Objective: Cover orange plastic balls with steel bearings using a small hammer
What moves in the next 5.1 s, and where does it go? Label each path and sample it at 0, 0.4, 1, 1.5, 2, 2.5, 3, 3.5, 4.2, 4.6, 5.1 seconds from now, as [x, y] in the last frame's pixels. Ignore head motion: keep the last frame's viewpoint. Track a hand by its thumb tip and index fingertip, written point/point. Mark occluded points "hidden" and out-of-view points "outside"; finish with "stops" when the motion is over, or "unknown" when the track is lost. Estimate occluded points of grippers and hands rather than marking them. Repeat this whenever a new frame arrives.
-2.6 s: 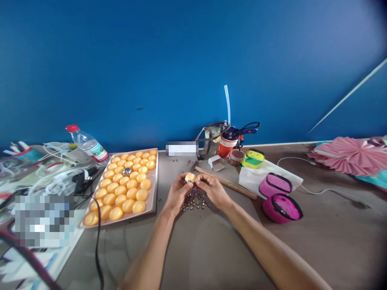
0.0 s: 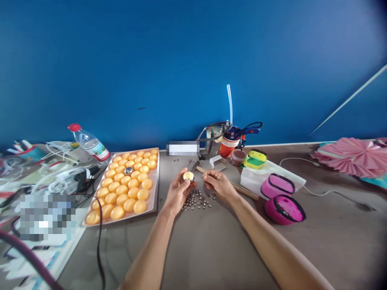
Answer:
small steel stud: [203, 177] [199, 180] [196, 181] hidden hidden hidden hidden hidden hidden hidden hidden
left hand: [189, 181]/[187, 171] [191, 182]/[189, 175] [193, 183]/[190, 176] [194, 185]/[189, 177] [196, 186]/[190, 177] [189, 181]/[187, 174] [183, 177]/[183, 170] [184, 178]/[184, 172] [190, 182]/[190, 172] stops
right hand: [203, 177]/[203, 179] [199, 181]/[200, 182] [197, 183]/[197, 184] [197, 183]/[198, 184] [198, 183]/[200, 184] [206, 188]/[203, 188] [213, 194]/[206, 194] [211, 190]/[208, 190] [202, 181]/[201, 179] [198, 182]/[200, 184] [198, 182]/[199, 183]

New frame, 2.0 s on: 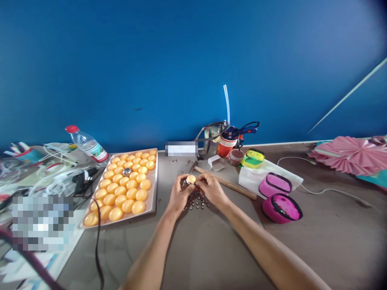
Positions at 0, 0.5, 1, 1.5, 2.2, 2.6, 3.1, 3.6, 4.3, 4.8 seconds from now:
orange plastic ball with metal studs: [190, 180] [185, 175] [182, 175] [183, 176] [189, 177] [191, 178] [191, 178] [192, 179] [191, 179] [188, 178]
left hand: [194, 185]/[188, 176] [187, 180]/[185, 173] [181, 176]/[181, 169] [182, 177]/[183, 171] [188, 181]/[189, 171] stops
right hand: [196, 182]/[199, 182] [205, 187]/[202, 187] [211, 193]/[205, 192] [209, 189]/[207, 189] [200, 180]/[199, 178] [196, 181]/[198, 183] [196, 181]/[197, 182] [197, 181]/[198, 183] [202, 177]/[201, 180] [202, 178]/[202, 178]

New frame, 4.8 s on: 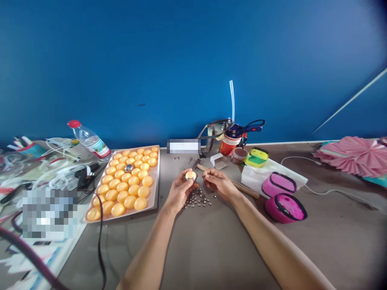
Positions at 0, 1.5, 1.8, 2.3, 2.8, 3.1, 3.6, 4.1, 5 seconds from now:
right hand: [205, 176]/[204, 177] [203, 187]/[199, 191] [204, 178]/[204, 177] [200, 179]/[201, 179] [199, 180]/[199, 181] [199, 181]/[199, 182] [198, 180]/[201, 180] [203, 175]/[203, 177] [203, 190]/[197, 190]

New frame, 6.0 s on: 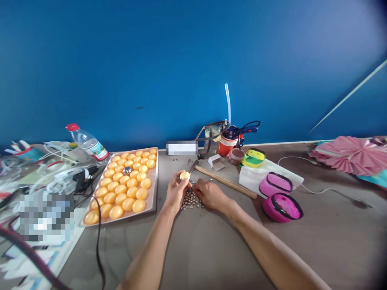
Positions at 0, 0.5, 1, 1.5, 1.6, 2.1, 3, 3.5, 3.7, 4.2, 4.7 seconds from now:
orange plastic ball with metal studs: [185, 176] [185, 176] [187, 177] [188, 178] [189, 178] [190, 177] [191, 178] [191, 179] [191, 179] [192, 180] [189, 177]
left hand: [189, 179]/[185, 172] [189, 179]/[186, 173] [191, 180]/[187, 173] [192, 182]/[189, 173] [192, 182]/[190, 174] [193, 182]/[191, 173] [194, 184]/[192, 174] [197, 185]/[193, 175] [197, 185]/[193, 175] [197, 186]/[194, 175] [191, 180]/[189, 173]
right hand: [197, 191]/[196, 194] [201, 178]/[198, 179] [199, 179]/[199, 179] [199, 179]/[199, 179] [199, 179]/[200, 178] [200, 178]/[200, 179] [197, 182]/[197, 183] [198, 183]/[197, 184] [199, 183]/[198, 183] [198, 182]/[200, 182] [203, 181]/[200, 181]

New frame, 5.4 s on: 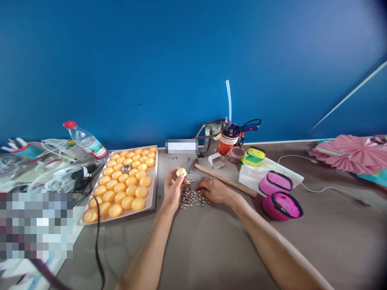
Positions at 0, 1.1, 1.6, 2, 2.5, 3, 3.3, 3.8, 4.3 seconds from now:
orange plastic ball with metal studs: [181, 173] [188, 174] [188, 174] [188, 175] [188, 175] [190, 176] [190, 176] [192, 177] [188, 174]
left hand: [184, 174]/[180, 170] [190, 177]/[187, 169] [190, 178]/[187, 169] [190, 178]/[187, 170] [190, 178]/[188, 170] [192, 179]/[189, 171] [193, 180]/[191, 172] [194, 181]/[191, 172] [191, 179]/[188, 170]
right hand: [204, 191]/[196, 192] [201, 180]/[197, 179] [202, 179]/[198, 180] [201, 176]/[201, 175] [203, 173]/[201, 173] [197, 178]/[198, 179] [196, 178]/[198, 181] [197, 179]/[200, 179] [202, 174]/[202, 175]

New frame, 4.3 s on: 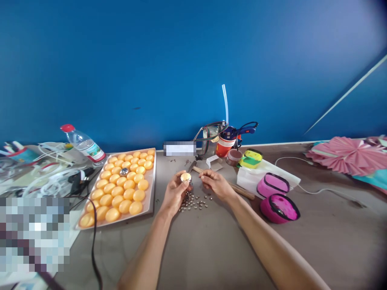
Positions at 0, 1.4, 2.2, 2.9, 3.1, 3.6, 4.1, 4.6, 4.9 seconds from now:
right hand: [200, 178]/[200, 178] [197, 181]/[197, 181] [196, 184]/[195, 185] [197, 181]/[199, 181] [199, 180]/[199, 180] [200, 189]/[193, 187] [200, 199]/[196, 201] [199, 178]/[200, 181] [198, 180]/[196, 179]

